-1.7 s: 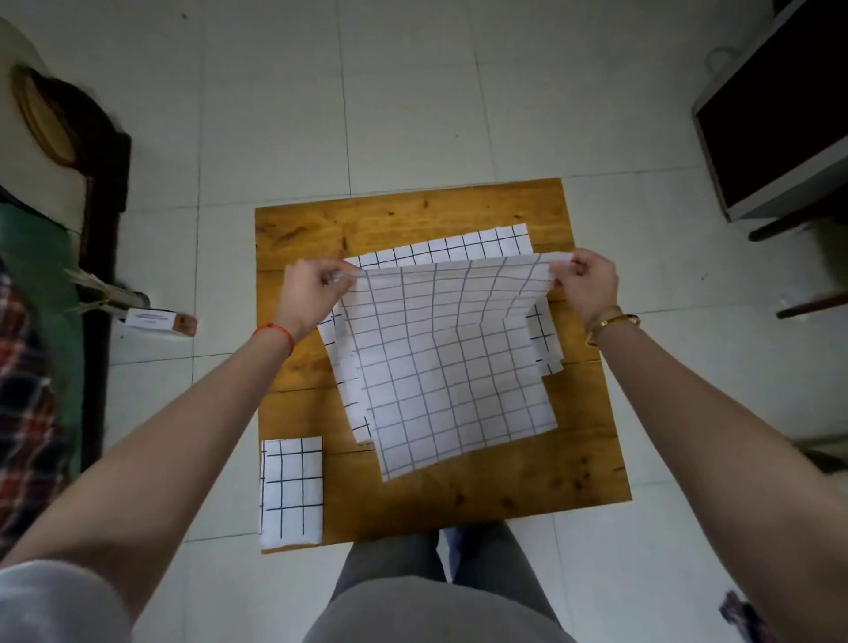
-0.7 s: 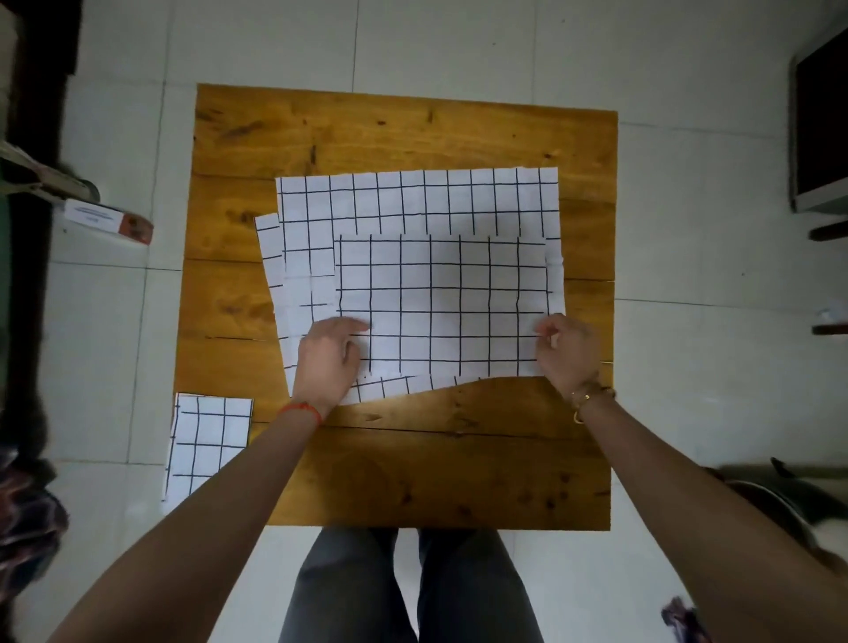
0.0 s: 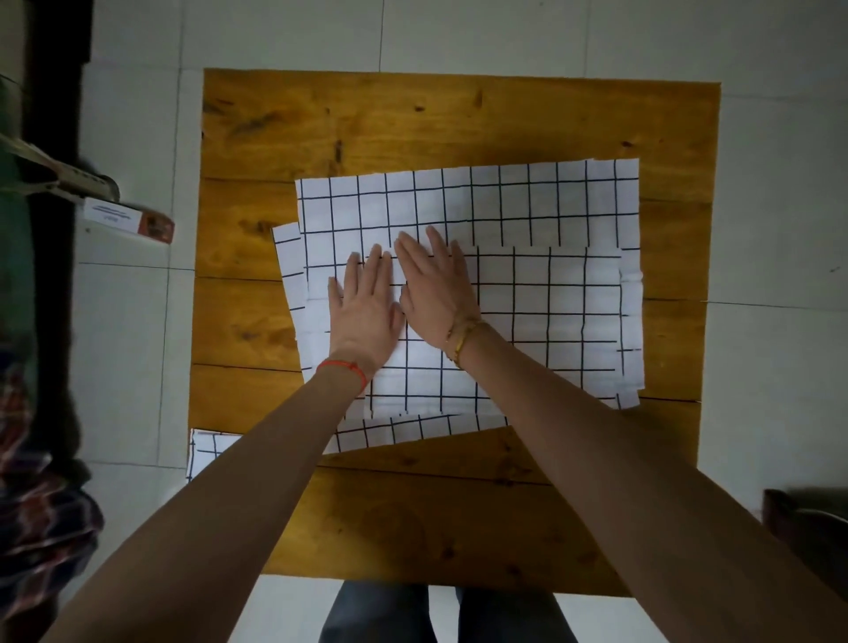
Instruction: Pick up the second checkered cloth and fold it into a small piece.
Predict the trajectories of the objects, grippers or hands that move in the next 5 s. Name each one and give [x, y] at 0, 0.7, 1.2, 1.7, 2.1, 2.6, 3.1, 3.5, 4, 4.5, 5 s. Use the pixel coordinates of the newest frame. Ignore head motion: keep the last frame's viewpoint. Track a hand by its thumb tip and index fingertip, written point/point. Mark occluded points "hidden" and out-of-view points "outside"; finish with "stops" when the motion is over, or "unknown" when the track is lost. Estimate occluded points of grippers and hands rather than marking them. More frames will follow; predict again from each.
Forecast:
white checkered cloth: [488, 331] [490, 333] [493, 333] [492, 336] [490, 339] [459, 353] [474, 368] [483, 359] stops
left hand: [396, 298]/[382, 252] [397, 304]/[385, 254] [392, 303]/[379, 253] [379, 325]/[361, 323] [380, 324]/[355, 321] [378, 336]/[360, 325] [458, 372]/[447, 323] [482, 371]/[479, 333] [441, 384]/[440, 332] [424, 328]/[427, 272] [424, 329]/[427, 275]
right hand: [406, 288]/[402, 243] [537, 292]/[548, 249] [604, 284]/[635, 247] [505, 344]/[509, 300] [496, 346]/[505, 296] [453, 362]/[462, 308] [457, 358]/[458, 317] [557, 340]/[542, 361] [540, 333]/[554, 326] [445, 320]/[443, 274] [489, 314]/[496, 279]

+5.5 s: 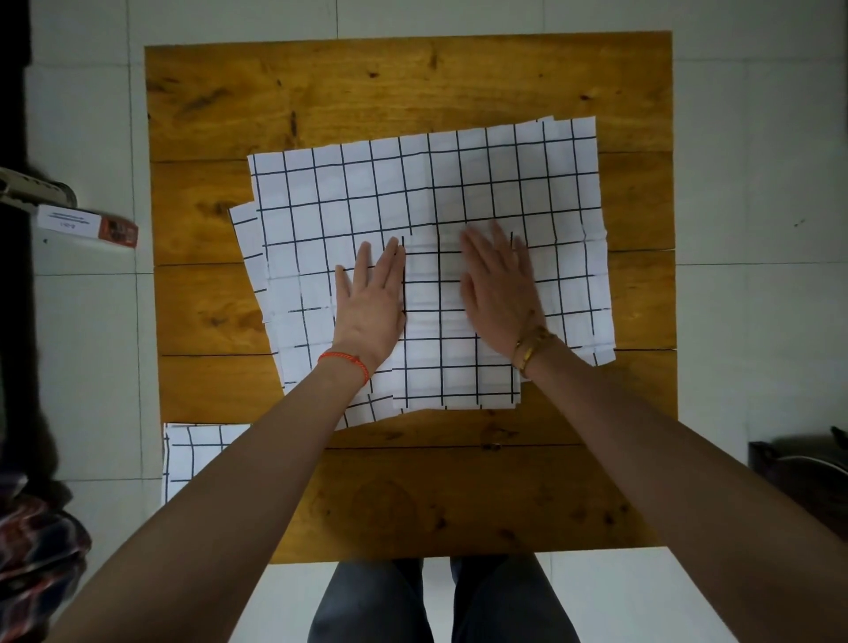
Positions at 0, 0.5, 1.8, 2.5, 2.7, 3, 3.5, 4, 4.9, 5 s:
white checkered cloth: [458, 320] [455, 324] [450, 326] [443, 329] [445, 322] [451, 317] [455, 362] stops
left hand: [400, 301]/[396, 243] [393, 378]/[393, 330] [399, 326]/[390, 325] [383, 329]/[379, 318] [381, 328]/[377, 321] [383, 329]/[379, 315] [369, 341]/[399, 333] [391, 379]/[387, 336] [394, 389]/[386, 338] [392, 409]/[393, 360]
right hand: [465, 275]/[466, 237] [433, 297]/[428, 254] [502, 306]/[507, 312] [483, 331]/[491, 332] [492, 320]/[505, 328] [503, 313]/[506, 324] [522, 330]/[492, 331] [452, 353]/[442, 320] [480, 362]/[485, 321] [459, 382]/[457, 341]

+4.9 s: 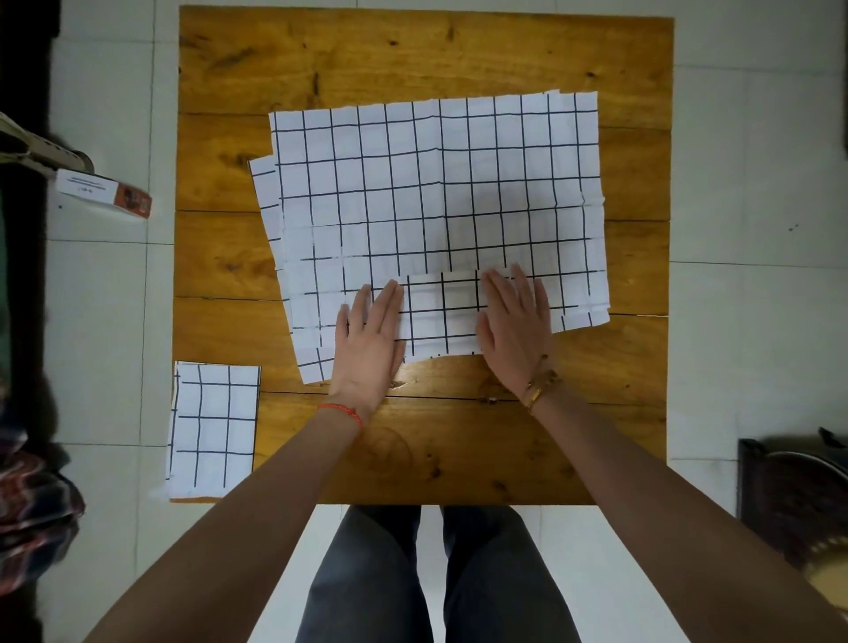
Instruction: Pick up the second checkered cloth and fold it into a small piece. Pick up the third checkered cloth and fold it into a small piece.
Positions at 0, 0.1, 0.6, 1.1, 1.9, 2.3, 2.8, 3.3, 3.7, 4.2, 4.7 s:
white checkered cloth: [453, 314] [452, 314] [451, 314] [451, 314] [449, 315] [445, 314] [394, 337] [327, 394] [295, 425] [298, 431] [298, 434]
left hand: [398, 337]/[393, 288] [396, 355]/[399, 309] [391, 396]/[396, 353] [392, 399]/[396, 352] [395, 347]/[386, 345] [391, 346]/[384, 349] [370, 352]/[369, 362] [289, 411]/[295, 414] [255, 442]/[254, 417] [243, 453]/[238, 420] [251, 410]/[251, 385]
right hand: [482, 311]/[487, 277] [461, 329]/[460, 294] [451, 378]/[438, 345] [510, 368]/[509, 343] [455, 265]/[456, 260] [448, 275]/[448, 276] [420, 331]/[410, 329] [358, 389]/[354, 385] [327, 429]/[327, 436] [337, 435]/[336, 439] [368, 373]/[370, 368]

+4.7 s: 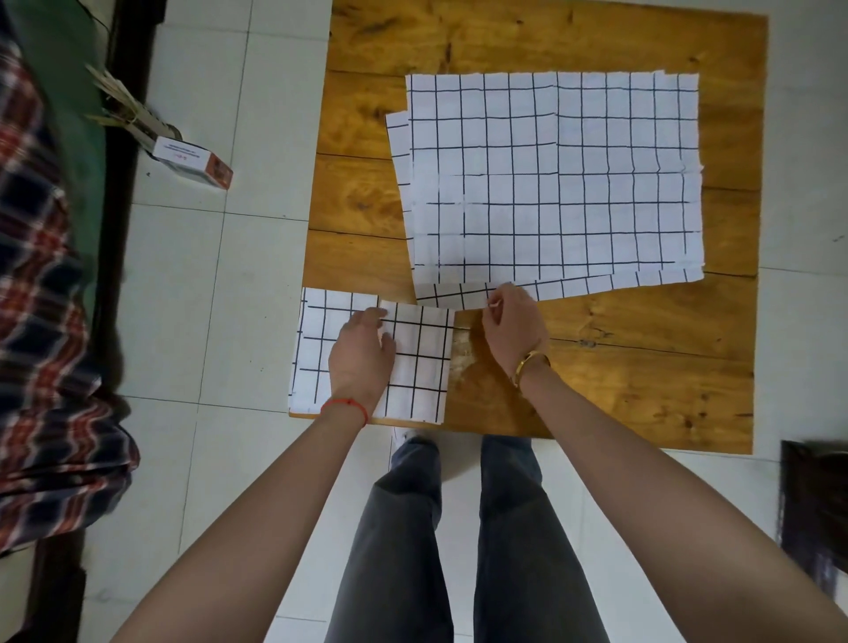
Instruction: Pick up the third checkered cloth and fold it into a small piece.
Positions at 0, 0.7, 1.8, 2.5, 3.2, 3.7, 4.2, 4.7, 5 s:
white checkered cloth: [556, 175] [566, 170] [559, 182] [575, 148] [711, 94] [767, 73] [727, 118] [622, 195] [620, 168]
left hand: [385, 330]/[382, 310] [441, 283]/[445, 259] [524, 269]/[540, 242] [591, 188]/[588, 185] outside outside outside outside outside
right hand: [491, 304]/[492, 301] [519, 264]/[515, 256] [560, 303]/[564, 280] [641, 205]/[657, 187] outside outside outside outside outside

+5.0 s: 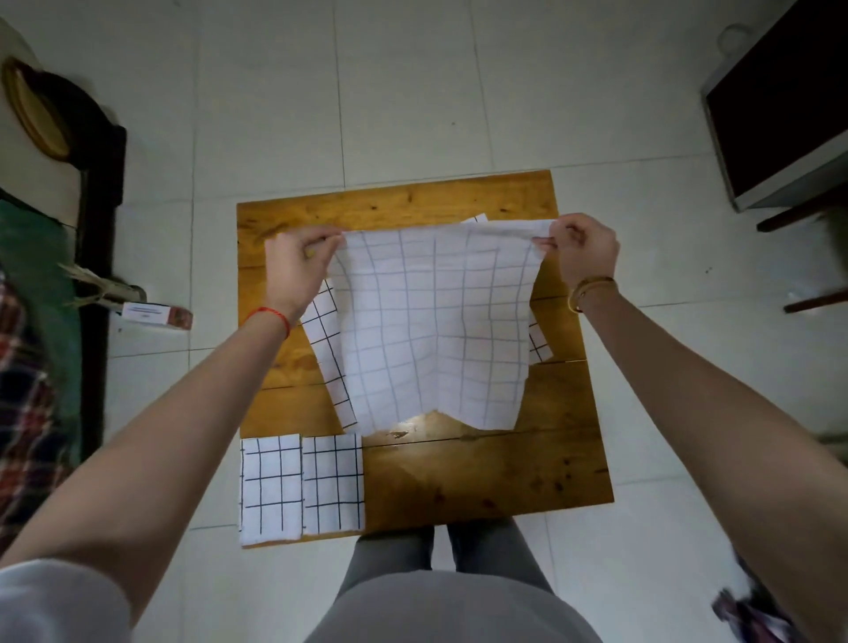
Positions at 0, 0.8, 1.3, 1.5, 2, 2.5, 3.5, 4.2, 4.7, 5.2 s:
left hand: [339, 236]/[341, 233] [364, 340]/[372, 335] [362, 353]/[378, 335] [373, 318]/[377, 295] [378, 309]/[368, 280] [379, 312]/[369, 280] [372, 332]/[359, 336] [376, 323]/[358, 331] [418, 333]/[413, 326] [413, 327]/[410, 305]
right hand: [557, 229]/[548, 234] [523, 317]/[512, 329] [510, 330]/[507, 333] [468, 306]/[465, 300] [380, 301]/[378, 273] [455, 295]/[460, 270] [443, 342]/[440, 307] [430, 346]/[430, 308] [421, 342]/[417, 316] [473, 311]/[472, 305]

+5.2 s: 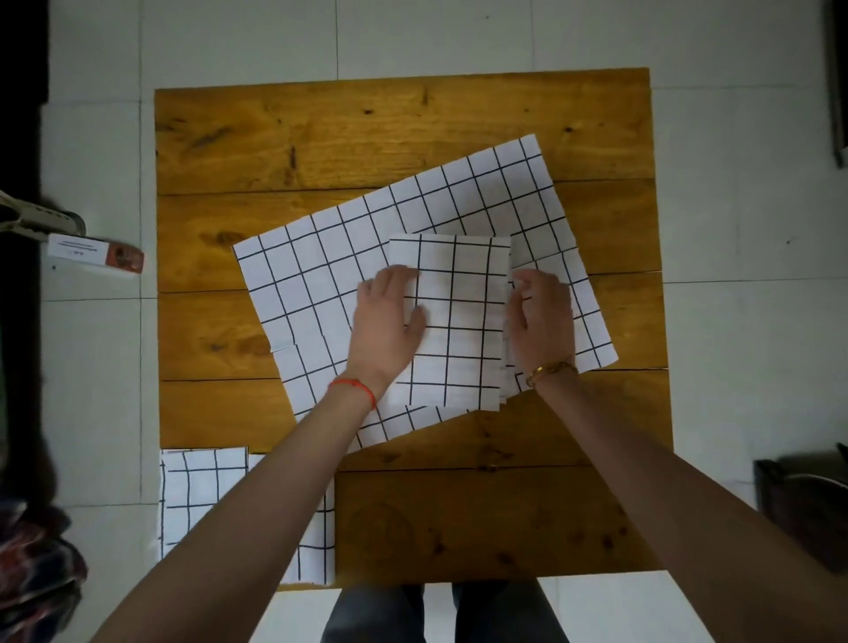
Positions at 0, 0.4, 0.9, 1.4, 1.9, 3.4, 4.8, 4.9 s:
white checkered cloth: [448, 322] [448, 320] [453, 314] [453, 315] [446, 314] [451, 318] [477, 416] [474, 404]
left hand: [421, 307]/[418, 272] [407, 300]/[399, 237] [412, 294]/[400, 236] [411, 295]/[399, 237] [394, 354]/[391, 316] [401, 314]/[385, 305] [388, 374]/[403, 396] [389, 375]/[401, 394]
right hand: [517, 288]/[514, 278] [425, 292]/[422, 251] [425, 275]/[430, 235] [477, 264]/[488, 226] [432, 292]/[422, 250] [492, 302]/[500, 319] [561, 332]/[554, 309] [561, 336]/[551, 327]

